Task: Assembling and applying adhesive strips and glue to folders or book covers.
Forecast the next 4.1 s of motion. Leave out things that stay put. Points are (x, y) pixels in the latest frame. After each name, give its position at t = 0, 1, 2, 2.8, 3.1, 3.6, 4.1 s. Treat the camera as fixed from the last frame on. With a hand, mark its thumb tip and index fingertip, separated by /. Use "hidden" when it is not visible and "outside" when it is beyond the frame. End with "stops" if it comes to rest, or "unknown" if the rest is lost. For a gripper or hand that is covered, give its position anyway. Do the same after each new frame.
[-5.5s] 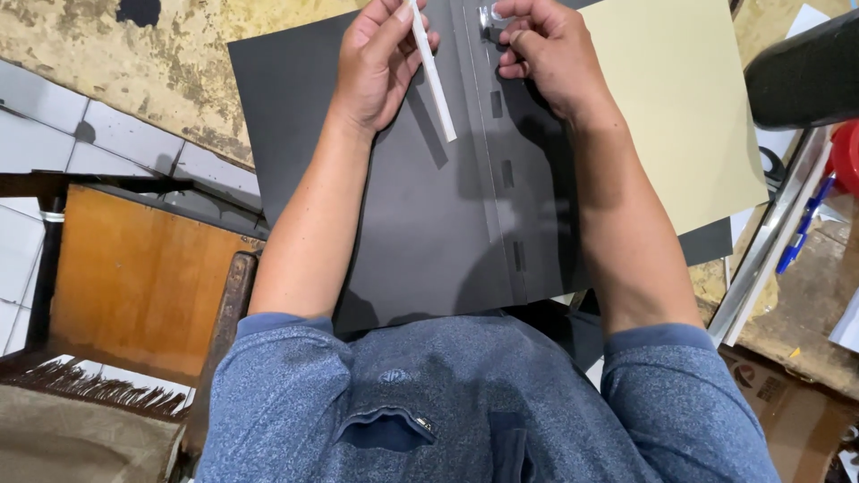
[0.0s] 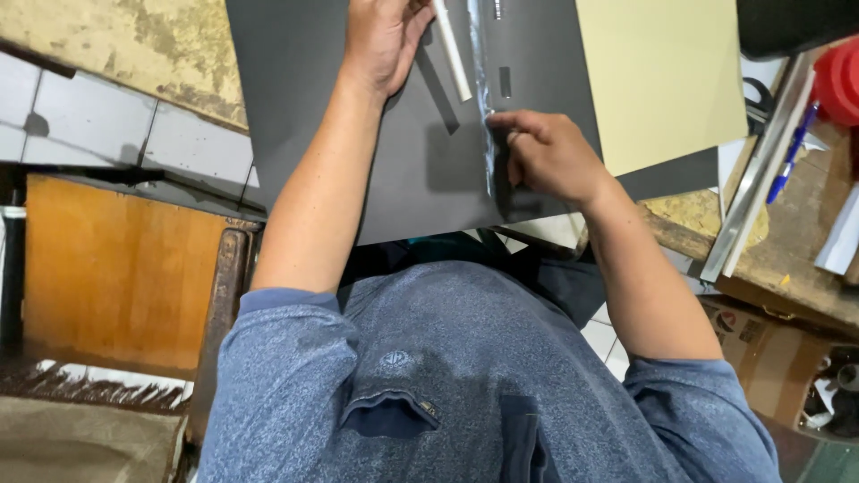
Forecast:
long white strip: hidden outside (566, 80) (766, 137) (770, 196) (723, 178) outside
pale yellow sheet: (663, 74) (663, 74) (663, 74) (663, 74) (650, 56) (670, 57) (761, 167)
right hand: (519, 142)/(488, 124) (741, 196)/(776, 174) (666, 85)/(651, 24) (783, 145)/(793, 86) (773, 215)/(789, 176) (724, 198)/(745, 166) (850, 352)/outside

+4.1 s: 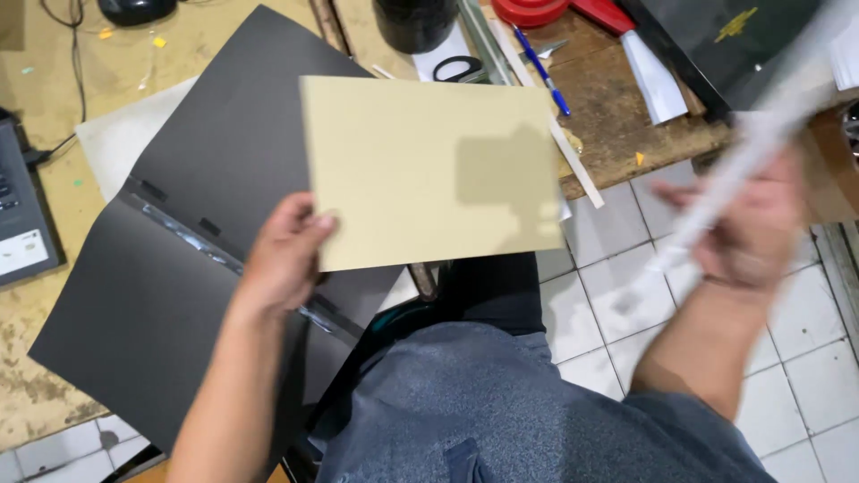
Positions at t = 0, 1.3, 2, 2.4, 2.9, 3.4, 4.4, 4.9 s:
black folder cover: (228, 248) (195, 255) (276, 228) stops
long white strip: (738, 168) (539, 156) (329, 198) (269, 234) (261, 241) (264, 241) stops
left hand: (329, 218)/(331, 199) (8, 311)/(7, 311) (197, 310)/(140, 310) (282, 319)/(228, 306) (275, 301)/(222, 285) (280, 298)/(224, 285) (278, 297)/(230, 284) (286, 296)/(230, 281)
right hand: (717, 188)/(728, 150) (552, 196)/(553, 114) (366, 200)/(306, 163) (291, 222)/(239, 222) (283, 225)/(235, 229) stops

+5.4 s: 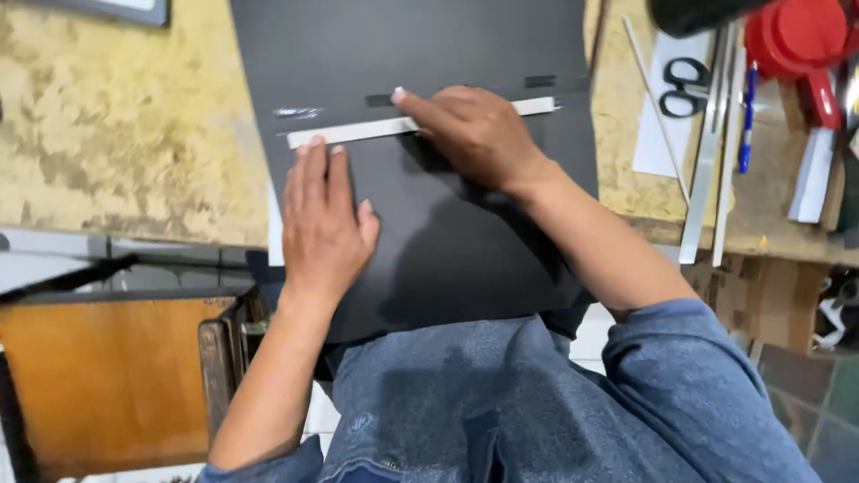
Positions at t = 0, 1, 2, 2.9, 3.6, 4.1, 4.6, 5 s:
left hand: (364, 205)/(337, 150) (357, 206)/(338, 155) (352, 207)/(334, 156) (349, 207)/(330, 157) (378, 199)/(349, 140) (383, 193)/(354, 140) (413, 184)/(371, 122) (408, 181)/(374, 129)
right hand: (425, 127)/(402, 94) (579, 145)/(612, 101) (472, 183)/(483, 128) (469, 181)/(480, 128) (500, 183)/(512, 126) (498, 184)/(510, 129) (496, 174)/(505, 117) (479, 175)/(494, 116)

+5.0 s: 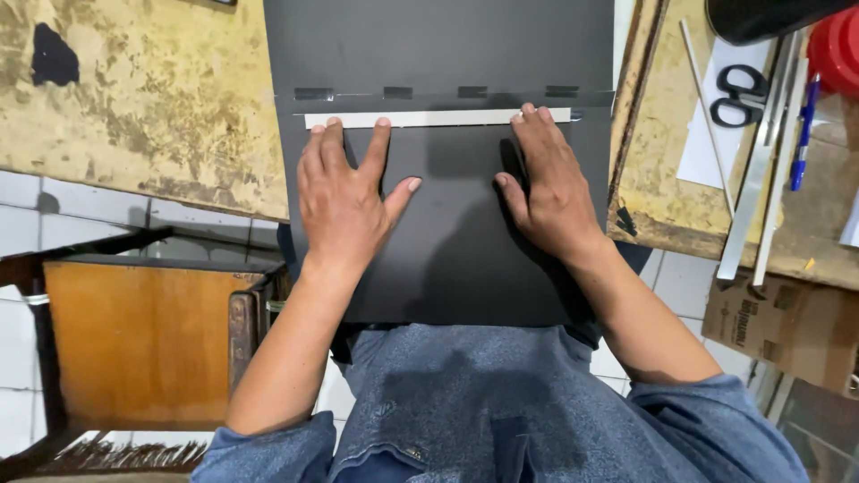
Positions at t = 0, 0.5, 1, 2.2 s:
right hand: (493, 178)/(512, 119) (447, 185)/(450, 123) (494, 189)/(510, 126) (509, 183)/(534, 117)

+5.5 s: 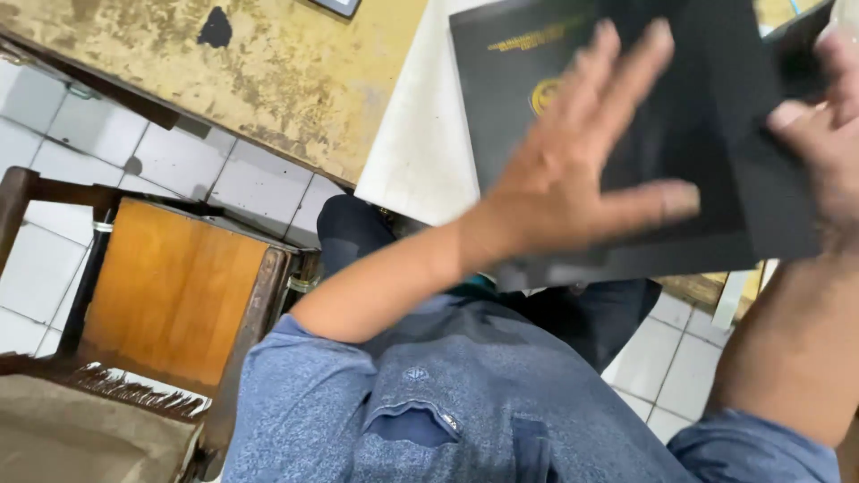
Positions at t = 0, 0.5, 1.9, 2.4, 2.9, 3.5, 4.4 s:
black folder cover: (624, 134) (615, 105) (440, 113) (243, 71) (250, 38) stops
left hand: (684, 208)/(661, 48) (589, 262)/(621, 197) (151, 169)/(135, 144) outside outside (250, 46)/(255, 69) (568, 172)/(575, 149)
right hand: (777, 122)/(817, 35) (744, 152)/(802, 73) (713, 153)/(787, 129) outside outside outside outside

